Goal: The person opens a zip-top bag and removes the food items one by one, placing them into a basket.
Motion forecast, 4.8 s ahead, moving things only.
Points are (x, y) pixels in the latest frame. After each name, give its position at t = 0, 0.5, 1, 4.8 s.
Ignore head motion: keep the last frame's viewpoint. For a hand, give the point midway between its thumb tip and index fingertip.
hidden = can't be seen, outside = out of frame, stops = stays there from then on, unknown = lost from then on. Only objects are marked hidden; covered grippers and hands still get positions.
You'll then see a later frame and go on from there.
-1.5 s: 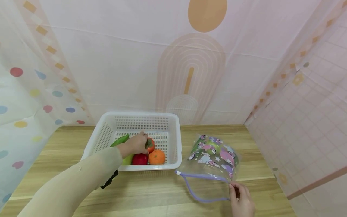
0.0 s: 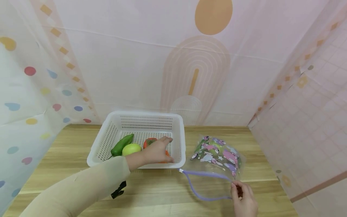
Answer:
left hand: (166, 149) (179, 164) (193, 187) unknown
right hand: (224, 183) (223, 182) (223, 180) (214, 183)

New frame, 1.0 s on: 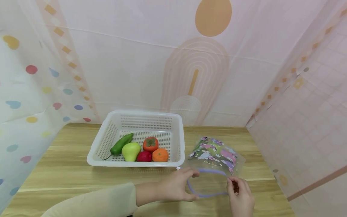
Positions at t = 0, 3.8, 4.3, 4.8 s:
right hand: (220, 179) (212, 181) stops

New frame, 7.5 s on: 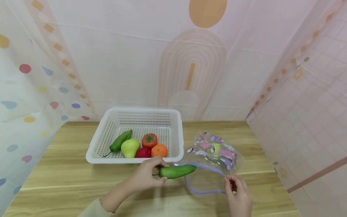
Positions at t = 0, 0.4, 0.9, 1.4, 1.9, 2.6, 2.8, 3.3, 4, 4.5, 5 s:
long green pepper: (177, 172) (165, 171) (161, 146) (165, 143) (170, 143) stops
left hand: (160, 173) (147, 172) (150, 151) (157, 146) (161, 146) (163, 147) (163, 148) (166, 155) (182, 177) (195, 180) (201, 177)

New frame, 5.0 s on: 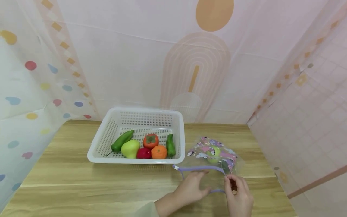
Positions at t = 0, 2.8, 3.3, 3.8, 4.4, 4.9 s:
yellow-green pear: (214, 155) hidden hidden hidden (210, 175) (207, 180)

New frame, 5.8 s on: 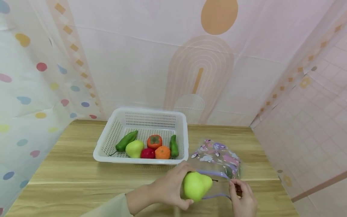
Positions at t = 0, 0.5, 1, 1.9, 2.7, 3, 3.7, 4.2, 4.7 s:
yellow-green pear: (196, 186) (175, 152) (149, 131) (145, 133) (141, 133) stops
left hand: (185, 186) (165, 154) (140, 131) (137, 132) (135, 133) (141, 136) (164, 158) (187, 183) (203, 181)

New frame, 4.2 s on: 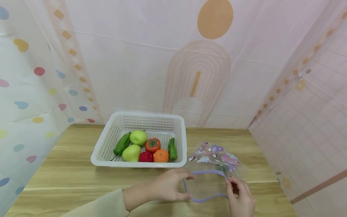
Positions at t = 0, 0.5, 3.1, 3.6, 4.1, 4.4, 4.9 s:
dark green lime: (226, 170) (226, 170) hidden hidden (223, 185) (223, 187) (220, 197)
clear printed zip-top bag with purple zipper: (212, 168) (212, 168) (212, 165) (211, 170) (211, 172) (214, 172) (221, 170)
left hand: (185, 186) (201, 184) unknown
right hand: (219, 180) (218, 179) (216, 181) (218, 183) (221, 189) (225, 187) (232, 189)

